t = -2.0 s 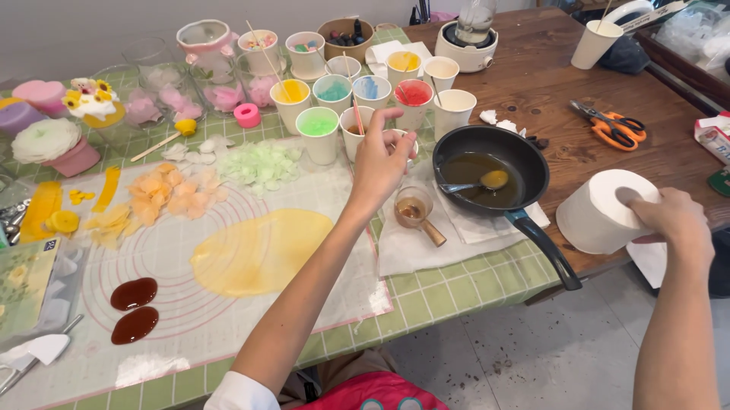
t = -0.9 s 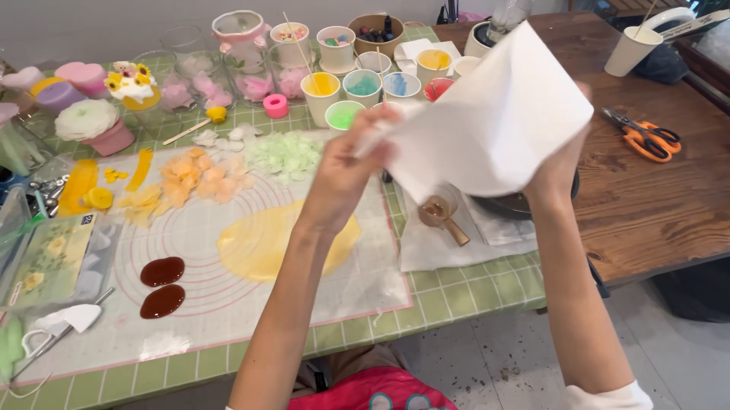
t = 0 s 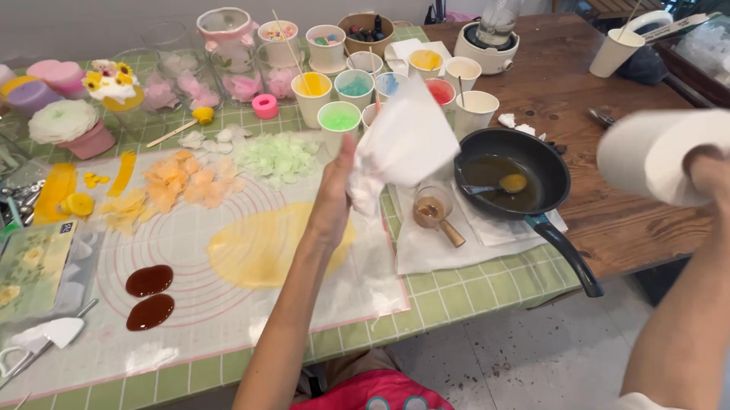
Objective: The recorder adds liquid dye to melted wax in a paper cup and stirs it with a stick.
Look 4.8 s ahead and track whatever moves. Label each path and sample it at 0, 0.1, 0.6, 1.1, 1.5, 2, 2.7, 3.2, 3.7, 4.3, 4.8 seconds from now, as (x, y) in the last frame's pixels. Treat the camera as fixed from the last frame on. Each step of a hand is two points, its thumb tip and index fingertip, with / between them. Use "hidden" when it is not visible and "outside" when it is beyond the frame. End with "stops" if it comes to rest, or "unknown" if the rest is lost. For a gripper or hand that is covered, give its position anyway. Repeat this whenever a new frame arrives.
white toilet paper roll: (657, 175) (667, 180) (623, 207) stops
piece of white tissue: (401, 142) (405, 167) (380, 172) (381, 178) (405, 219) (381, 210) (349, 196) (387, 199) (375, 151) (429, 197) (432, 212)
small glass cup with wooden handle: (431, 206) (431, 206) (431, 206) (431, 206) (425, 198) (422, 201) (408, 201) (410, 204) (422, 190) (425, 211) (433, 209)
left hand: (357, 148)/(382, 165) (361, 154)/(376, 167) (356, 182)/(350, 189) (356, 189)/(341, 162) (387, 213)/(394, 199) (360, 209)/(375, 192) (352, 196)/(337, 173) (380, 199)/(384, 186) (359, 159)/(364, 152) (412, 212)/(422, 202) (428, 225)/(420, 224)

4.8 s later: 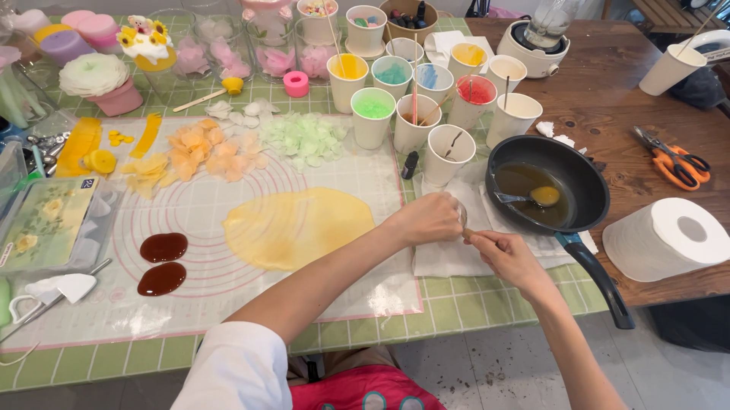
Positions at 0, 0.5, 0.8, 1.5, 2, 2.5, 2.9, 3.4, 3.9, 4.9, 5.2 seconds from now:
white toilet paper roll: (665, 239) (665, 239) (665, 239) (665, 239) (665, 239) (665, 239) (665, 239) (663, 234) (705, 204) (559, 60) outside
piece of white tissue: (454, 217) (454, 228) (453, 223) (439, 223) (474, 176) (578, 93) (575, 121) (553, 155) (560, 154) (564, 138) (566, 132)
small glass cup with wooden handle: (459, 216) (456, 226) (455, 216) (437, 224) (446, 213) (464, 224) stops
left hand: (446, 229)/(439, 228) (447, 221)/(445, 218) (445, 229)/(445, 225) (433, 221)/(448, 223) (454, 177)/(464, 171) (565, 94)/(570, 88) (577, 117)/(567, 114) (560, 128)/(566, 128) (565, 137)/(571, 132) (450, 152)/(445, 145) (352, 73)/(387, 74)
right hand: (474, 241)/(463, 244) (471, 244)/(466, 241) (469, 244)/(465, 240) (462, 243)/(459, 238) (469, 238)/(465, 240) (635, 207)/(632, 205) (668, 254)/(685, 227) (672, 240)/(692, 227) outside (543, 85)/(573, 63) outside

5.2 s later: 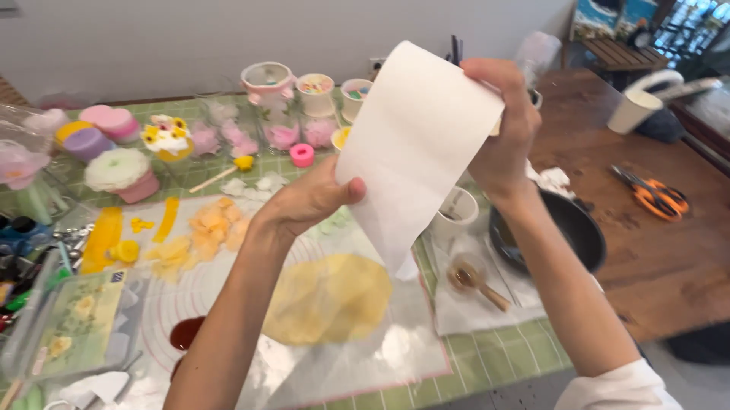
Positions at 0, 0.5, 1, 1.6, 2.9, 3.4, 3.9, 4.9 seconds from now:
white toilet paper roll: (433, 108) (380, 86) (571, 126) (628, 280) (652, 290) stops
piece of white tissue: hidden hidden (482, 362) (439, 312) (392, 279) (473, 273) (448, 265) (453, 279)
small glass cup with wooden handle: (465, 273) (465, 273) (465, 273) (465, 273) (465, 273) (468, 286) (464, 282) (461, 290)
left hand: (356, 187)/(384, 170) (347, 141)/(377, 147) (467, 331)/(463, 338) (435, 291)/(443, 275) (379, 273)/(383, 263) (460, 284)/(462, 281) (461, 295)/(441, 298) (446, 292)/(448, 284)
right hand: (445, 99)/(477, 70) (401, 98)/(417, 82) (595, 140)/(668, 82) (649, 259)/(678, 272) (521, 300)/(513, 318) (487, 300)/(474, 303) stops

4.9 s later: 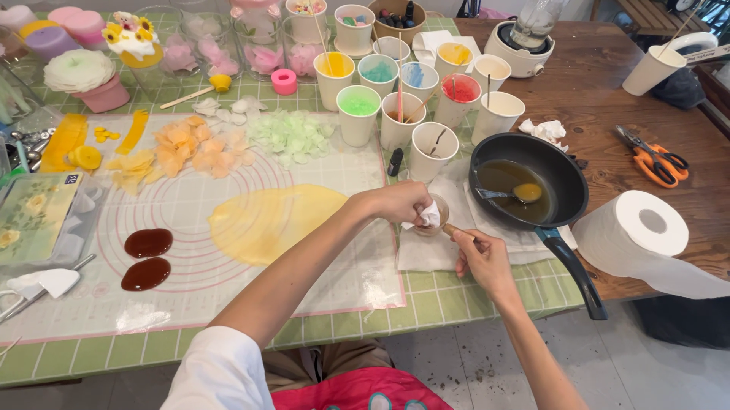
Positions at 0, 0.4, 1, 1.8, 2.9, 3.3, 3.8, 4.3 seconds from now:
piece of white tissue: (428, 214) (429, 209) (426, 206) (422, 209) (414, 216) (425, 210) (437, 208) (414, 169)
left hand: (419, 226)/(422, 220) (424, 218)/(427, 211) (422, 210)/(427, 206) (399, 202)/(413, 189) (394, 213)/(414, 202) (411, 241)/(417, 219) (432, 240)/(428, 230) (414, 177)/(408, 175)
right hand: (456, 234)/(449, 241) (455, 233)/(449, 239) (455, 232)/(447, 237) (471, 229)/(459, 215) (443, 230)/(435, 204) (435, 223)/(472, 188) (450, 218)/(475, 190) (462, 210)/(477, 185)

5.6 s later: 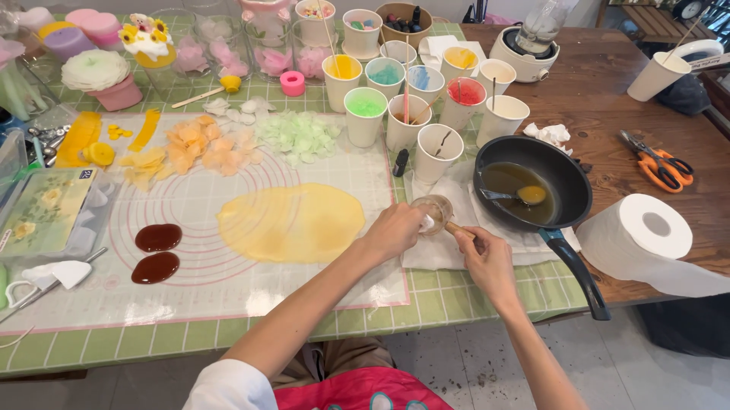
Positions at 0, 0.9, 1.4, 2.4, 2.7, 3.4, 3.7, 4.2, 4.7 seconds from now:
piece of white tissue: (425, 222) (435, 223) (433, 215) (425, 218) (415, 221) (434, 206) (433, 211) (431, 218) (427, 221)
left hand: (414, 227)/(423, 218) (417, 224)/(428, 219) (426, 220)/(427, 214) (409, 228)/(419, 219) (407, 226)/(409, 225) (426, 213)/(425, 213) (423, 215)/(423, 212) (426, 225)/(425, 223) (418, 225)/(429, 222)
right hand: (458, 234)/(459, 231) (462, 221)/(455, 230) (457, 223)/(453, 229) (454, 224)/(450, 235) (454, 225)/(449, 234) (451, 230)/(444, 229) stops

